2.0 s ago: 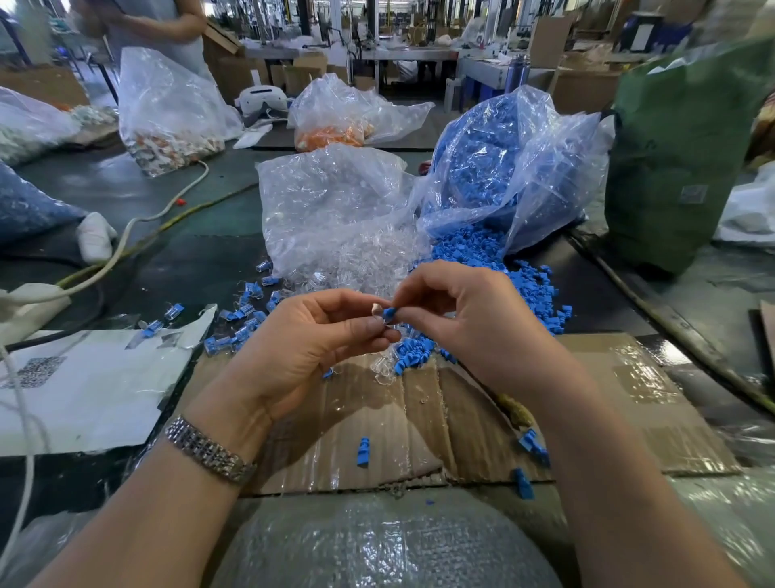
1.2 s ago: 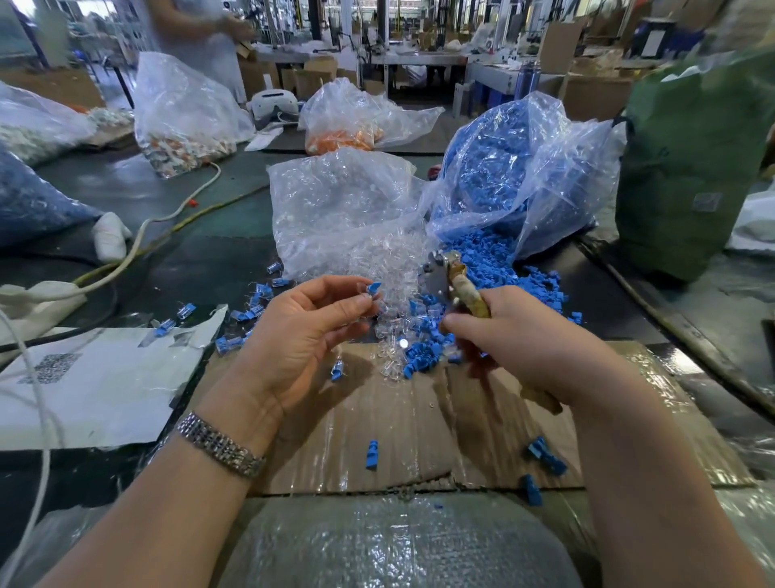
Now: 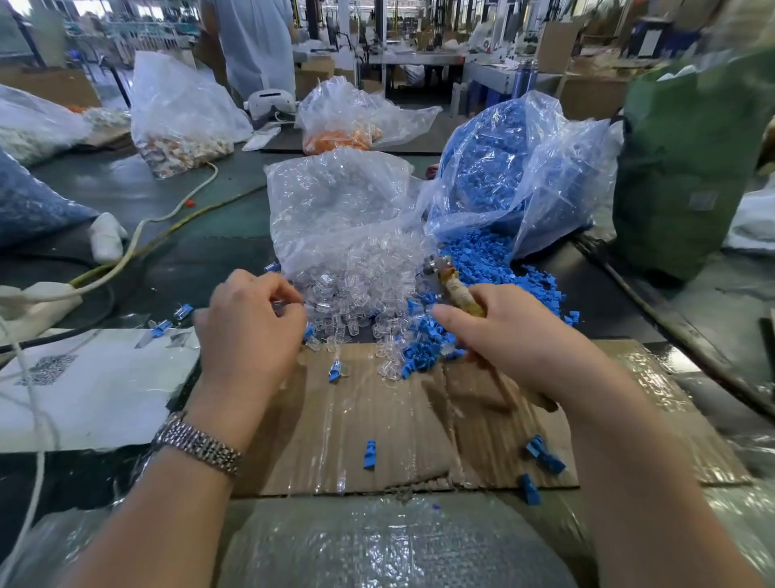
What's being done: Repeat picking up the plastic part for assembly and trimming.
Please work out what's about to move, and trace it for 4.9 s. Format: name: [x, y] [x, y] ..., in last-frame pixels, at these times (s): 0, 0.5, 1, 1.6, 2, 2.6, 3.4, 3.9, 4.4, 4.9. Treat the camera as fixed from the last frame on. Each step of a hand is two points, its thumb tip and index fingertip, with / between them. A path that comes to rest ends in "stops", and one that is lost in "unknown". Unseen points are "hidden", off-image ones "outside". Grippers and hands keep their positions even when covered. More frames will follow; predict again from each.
pliers with tape-wrapped handle: [463, 297] [467, 331] [494, 386] [494, 386] [494, 386] [494, 386] [436, 321] [426, 325] [421, 323] [467, 313]
small blue plastic clip: hidden hidden hidden [405, 320] [399, 321] [394, 317] [370, 290] [375, 297] [372, 299] hidden
small clear plastic piece: hidden hidden hidden [382, 319] [391, 326] [383, 317] [369, 301] [371, 305] [366, 298] hidden
left hand: [289, 304]/[301, 302] [397, 353]/[399, 349] [386, 360]/[382, 362] [385, 340]/[385, 315] [386, 340]/[394, 320] [382, 333]/[390, 313] [365, 308]/[369, 285] [368, 313]/[374, 293] [372, 307]/[373, 288] [307, 316]/[324, 311]
right hand: [429, 308]/[460, 334] [455, 343]/[489, 329] [437, 342]/[449, 325] [407, 326]/[409, 318] [409, 323]/[406, 315] [428, 309]/[453, 291] [418, 352]/[418, 367] [394, 338]/[406, 374] [388, 325]/[407, 378] [452, 325]/[486, 324]

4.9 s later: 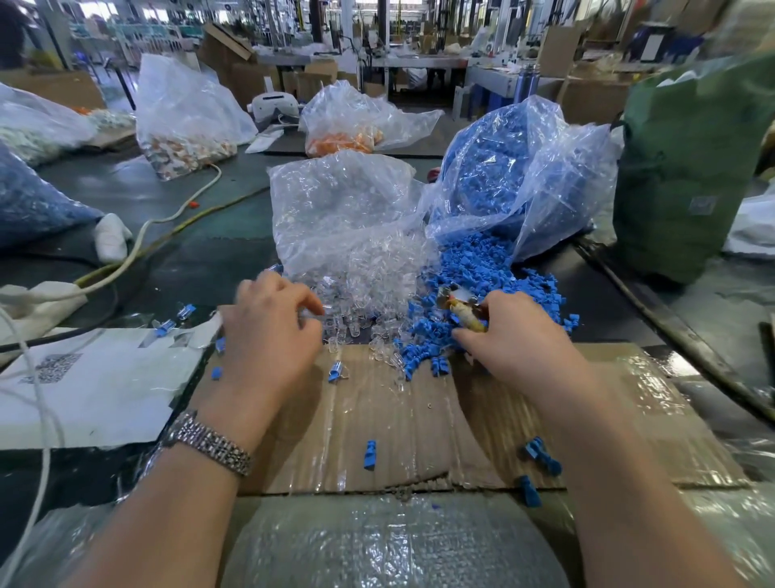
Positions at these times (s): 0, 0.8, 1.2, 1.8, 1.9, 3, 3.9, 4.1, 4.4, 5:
pliers with tape-wrapped handle: [467, 315] [448, 309] [448, 309] [448, 309] [448, 309] [461, 344] [470, 290] [425, 321] [419, 320] [419, 321]
small blue plastic clip: hidden hidden hidden [403, 310] [402, 311] [395, 312] [371, 288] [362, 280] [368, 287] [370, 291]
small clear plastic piece: hidden hidden hidden [385, 313] [389, 314] [385, 314] [370, 298] [362, 290] stops
left hand: [309, 317]/[325, 312] [385, 351]/[383, 345] [372, 331]/[381, 320] [377, 323]/[383, 308] [381, 327]/[385, 313] [382, 326]/[392, 305] [361, 303]/[369, 284] [356, 296]/[362, 274] [361, 300]/[367, 278] [364, 304]/[373, 284]
right hand: [452, 327]/[486, 327] [437, 364]/[425, 355] [448, 352]/[427, 351] [412, 311]/[405, 301] [413, 311]/[408, 297] [442, 367]/[489, 335] [456, 320]/[455, 328] [407, 346]/[409, 368] [395, 333]/[401, 367] [390, 324]/[403, 374]

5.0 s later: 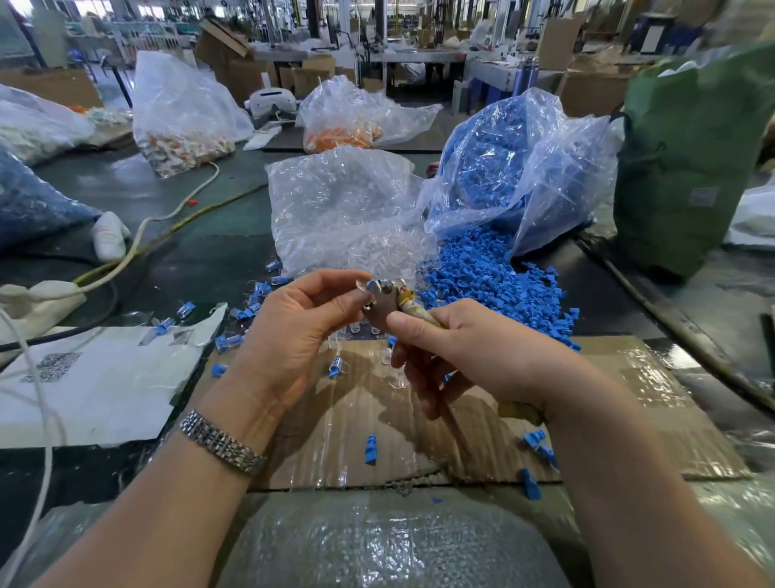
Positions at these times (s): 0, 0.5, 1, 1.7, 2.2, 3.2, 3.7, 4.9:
pliers with tape-wrapped handle: [418, 314] [409, 310] [460, 320] [500, 398] [500, 398] [500, 398] [500, 398] [425, 319]
small blue plastic clip: hidden hidden hidden hidden hidden [402, 315] [397, 307] [378, 287]
small clear plastic piece: hidden hidden hidden hidden [384, 315] [391, 310] [386, 306] [374, 296]
left hand: [363, 298]/[372, 278] [358, 292]/[366, 270] [330, 317]/[347, 307] [402, 351]/[398, 344] [375, 325]/[378, 309] [396, 325]/[402, 310] [388, 320]/[395, 304] [369, 304]/[377, 286]
right hand: [389, 318]/[403, 368] [386, 308]/[393, 364] [446, 332]/[481, 329] [425, 379]/[453, 365] [435, 327]/[442, 328] [408, 318]/[402, 311] [437, 324]/[470, 300] [398, 335]/[405, 366]

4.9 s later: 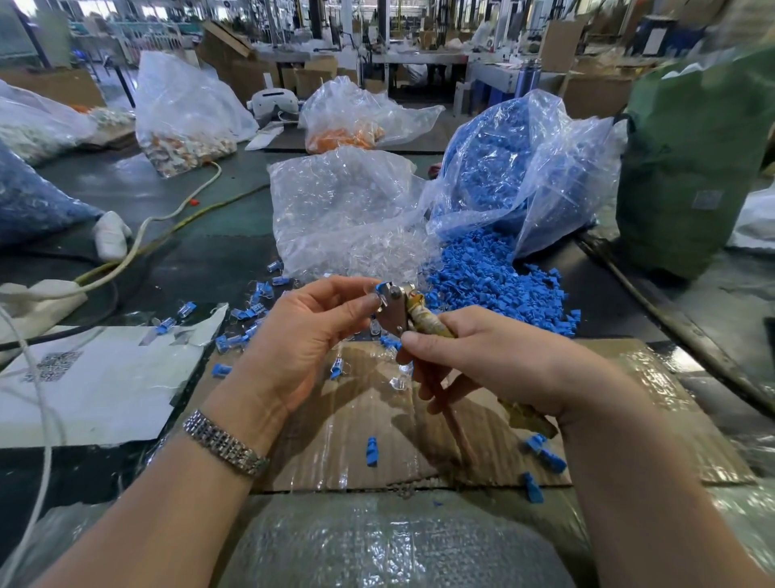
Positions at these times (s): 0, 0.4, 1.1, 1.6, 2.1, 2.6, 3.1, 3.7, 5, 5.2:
pliers with tape-wrapped handle: [427, 321] [424, 322] [466, 317] [457, 330] [440, 318] [440, 318] [440, 318] [463, 342] [411, 309] [461, 301]
small blue plastic clip: hidden hidden hidden hidden hidden [408, 303] [398, 317] [393, 302] [373, 286] hidden
small clear plastic piece: hidden hidden hidden hidden hidden [386, 305] [391, 315] [381, 303] [363, 286] hidden
left hand: [372, 306]/[379, 288] [375, 307]/[380, 290] [309, 312]/[322, 304] [398, 357]/[397, 347] [382, 338]/[383, 318] [380, 320]/[393, 305] [386, 326]/[399, 308] [379, 318]/[388, 303] [364, 297]/[368, 282] [312, 302]/[318, 293]
right hand: [400, 337]/[407, 369] [389, 328]/[416, 375] [451, 327]/[488, 334] [436, 338]/[482, 322] [449, 350]/[447, 345] [409, 310]/[414, 300] [409, 315]/[398, 311] [449, 358]/[494, 349] [398, 313]/[406, 365] [441, 316]/[473, 339]

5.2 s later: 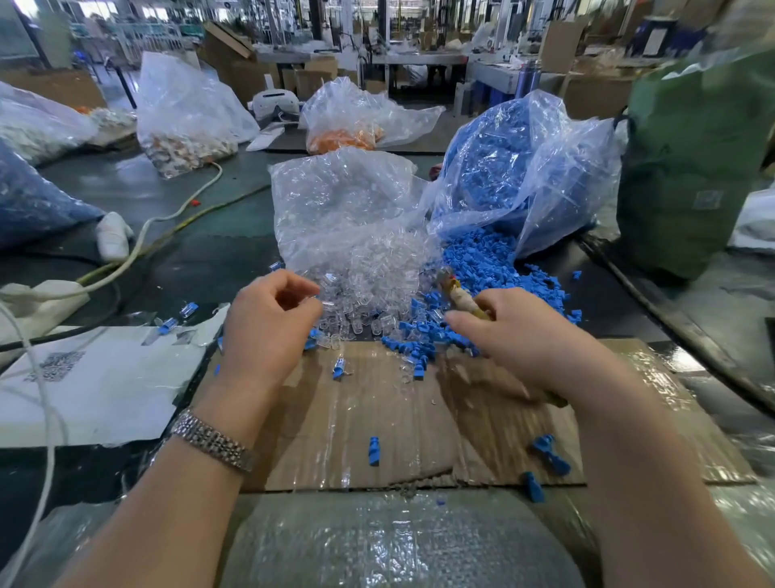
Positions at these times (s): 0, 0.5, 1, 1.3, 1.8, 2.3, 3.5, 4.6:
pliers with tape-wrapped handle: [464, 301] [463, 332] [491, 409] [491, 409] [491, 409] [491, 409] [434, 323] [472, 315]
small blue plastic clip: hidden hidden hidden hidden [412, 293] [399, 306] [379, 284] hidden
small clear plastic piece: hidden hidden hidden [391, 318] [396, 311] [388, 303] [377, 295] hidden
left hand: [314, 302]/[320, 293] [419, 367]/[414, 358] [399, 357]/[393, 351] [384, 327]/[393, 314] [382, 310]/[399, 305] [386, 320]/[399, 303] [371, 299]/[376, 282] [307, 314]/[316, 306]
right hand: [443, 316]/[475, 339] [446, 343]/[476, 317] [427, 354]/[416, 353] [433, 335]/[431, 330] [423, 296]/[423, 294] [407, 308]/[408, 307] [411, 344]/[414, 369] [463, 329]/[498, 333]

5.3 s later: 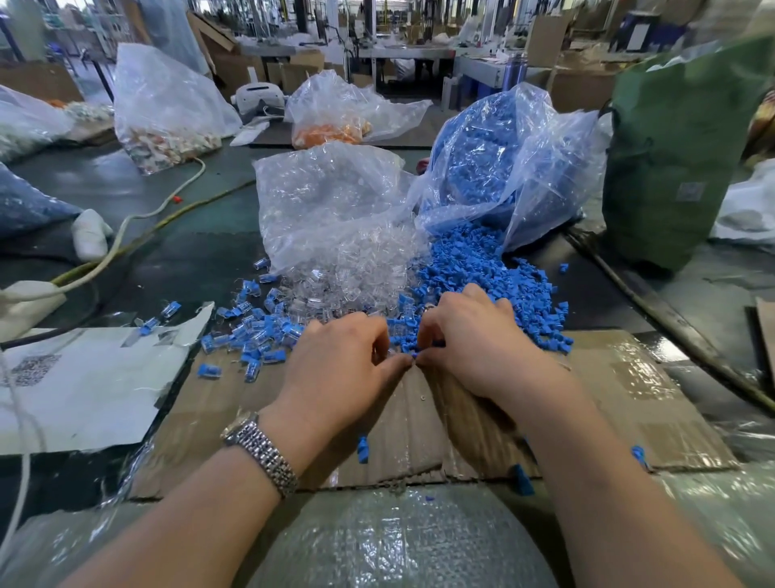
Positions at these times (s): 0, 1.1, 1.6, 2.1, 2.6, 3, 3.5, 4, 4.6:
pliers with tape-wrapped handle: hidden [500, 395] [500, 395] [456, 326] [422, 317] [413, 315] [437, 289] [458, 325] [540, 355]
small blue plastic clip: hidden [397, 313] [401, 316] [381, 298] [371, 283] [370, 286] hidden hidden hidden
small clear plastic piece: hidden [386, 315] [393, 318] [370, 299] [369, 294] [367, 296] hidden hidden hidden
left hand: [418, 352]/[380, 356] [384, 324]/[393, 311] [389, 329]/[397, 316] [371, 310]/[378, 297] [362, 298]/[368, 282] [363, 302]/[369, 287] [332, 295]/[331, 280] [373, 332]/[392, 309] [380, 355]/[390, 347]
right hand: [406, 350]/[413, 342] [411, 314]/[406, 312] [406, 324]/[401, 305] [452, 340]/[481, 343] [400, 341]/[402, 365] [381, 320]/[404, 367] [414, 293]/[434, 338] [444, 338]/[482, 322] [410, 340]/[405, 335]

